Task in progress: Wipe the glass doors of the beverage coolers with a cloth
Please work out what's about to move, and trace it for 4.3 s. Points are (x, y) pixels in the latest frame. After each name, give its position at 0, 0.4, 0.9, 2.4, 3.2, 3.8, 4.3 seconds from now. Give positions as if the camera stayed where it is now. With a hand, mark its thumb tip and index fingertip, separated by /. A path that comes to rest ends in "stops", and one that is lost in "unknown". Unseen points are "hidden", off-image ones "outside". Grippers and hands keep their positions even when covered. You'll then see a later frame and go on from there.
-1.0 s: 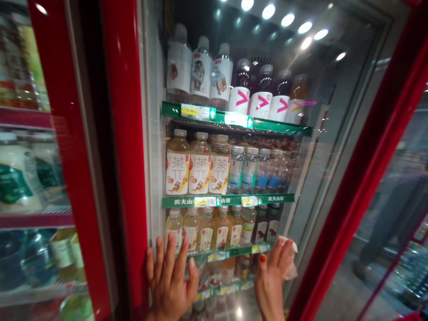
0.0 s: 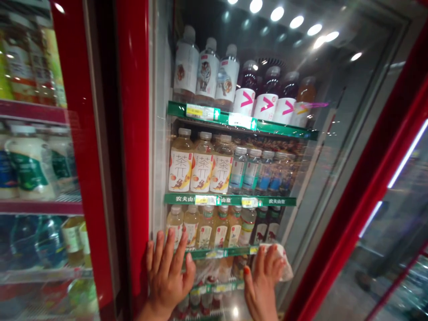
white wiping cloth: (276, 261) (292, 237) (315, 217) (270, 196) (250, 76) (284, 16) (348, 189)
left hand: (188, 250)/(185, 236) (182, 248)/(188, 234) (197, 256)/(203, 244) (202, 202)/(206, 180) (195, 215)/(188, 192) (178, 234)/(167, 208) (196, 206)/(197, 185)
right hand: (249, 262)/(263, 245) (252, 250)/(266, 233) (276, 226)/(296, 206) (246, 231)/(240, 204) (208, 123)/(197, 80) (209, 55)/outside (304, 196)/(335, 179)

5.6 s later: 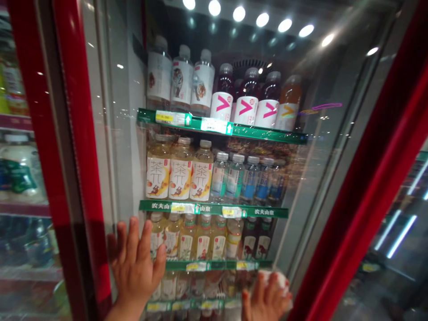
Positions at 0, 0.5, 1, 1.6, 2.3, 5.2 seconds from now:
white wiping cloth: (274, 282) (289, 279) (288, 279) (255, 266) hidden (182, 260)
left hand: (161, 240)/(148, 223) (162, 240)/(147, 225) (161, 241)/(147, 224) (161, 241)/(146, 226) (160, 242)/(147, 227) (179, 265)/(149, 264)
right hand: (236, 284)/(252, 271) (255, 284)/(278, 276) (246, 283)/(271, 274) (226, 278)/(235, 258) unknown

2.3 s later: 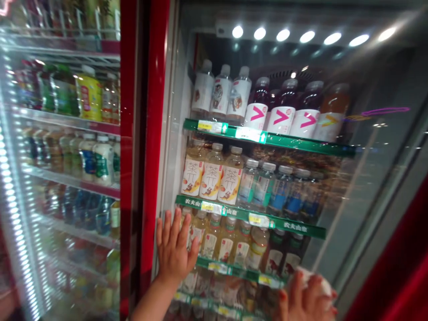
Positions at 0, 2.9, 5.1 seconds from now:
white wiping cloth: hidden (210, 256) (236, 287)
left hand: (194, 234)/(188, 217) (207, 260)/(186, 251) (227, 274)/(218, 257)

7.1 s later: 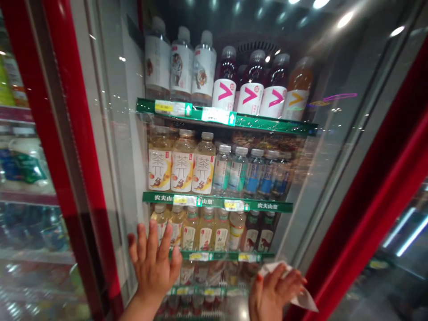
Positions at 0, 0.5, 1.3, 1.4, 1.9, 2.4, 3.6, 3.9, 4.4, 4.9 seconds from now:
white wiping cloth: (288, 284) (272, 270) (242, 245) (283, 227) (272, 216) (265, 239) (240, 132) (167, 215) (163, 213) (186, 215)
left hand: (175, 243)/(168, 228) (178, 244)/(168, 230) (168, 233)/(155, 219) (169, 234)/(155, 219) (169, 235)/(154, 220) (167, 234)/(155, 220) (160, 255)/(143, 242) (153, 267)/(124, 264) (155, 259)/(137, 250) (156, 257)/(140, 248)

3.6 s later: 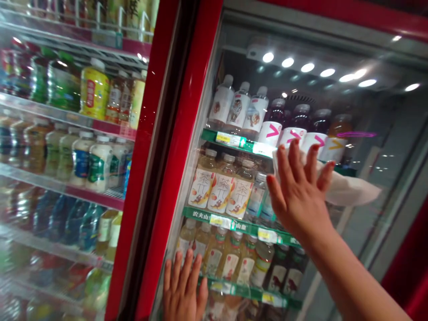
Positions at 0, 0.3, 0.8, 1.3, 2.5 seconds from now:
white wiping cloth: (324, 181) (227, 237) (226, 234) (245, 241) outside
left hand: (204, 276)/(199, 260) (191, 289)/(180, 280) (199, 281)/(195, 267) (198, 278)/(196, 266) (198, 277)/(196, 265)
right hand: (260, 185)/(271, 154) (199, 252)/(185, 228) (200, 248)/(184, 226) (217, 257)/(208, 231) (293, 302)/(323, 291)

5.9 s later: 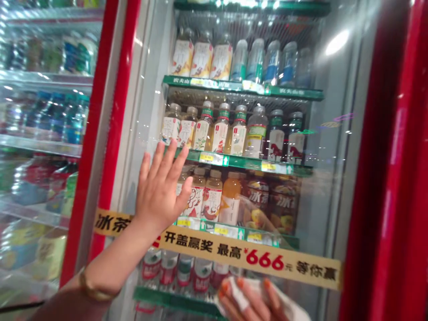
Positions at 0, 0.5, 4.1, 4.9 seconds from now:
white wiping cloth: (264, 300) (258, 309) hidden outside
left hand: (189, 178)/(187, 147) (181, 223)/(174, 195) unknown
right hand: (232, 299)/(219, 288) outside/(208, 305) outside outside

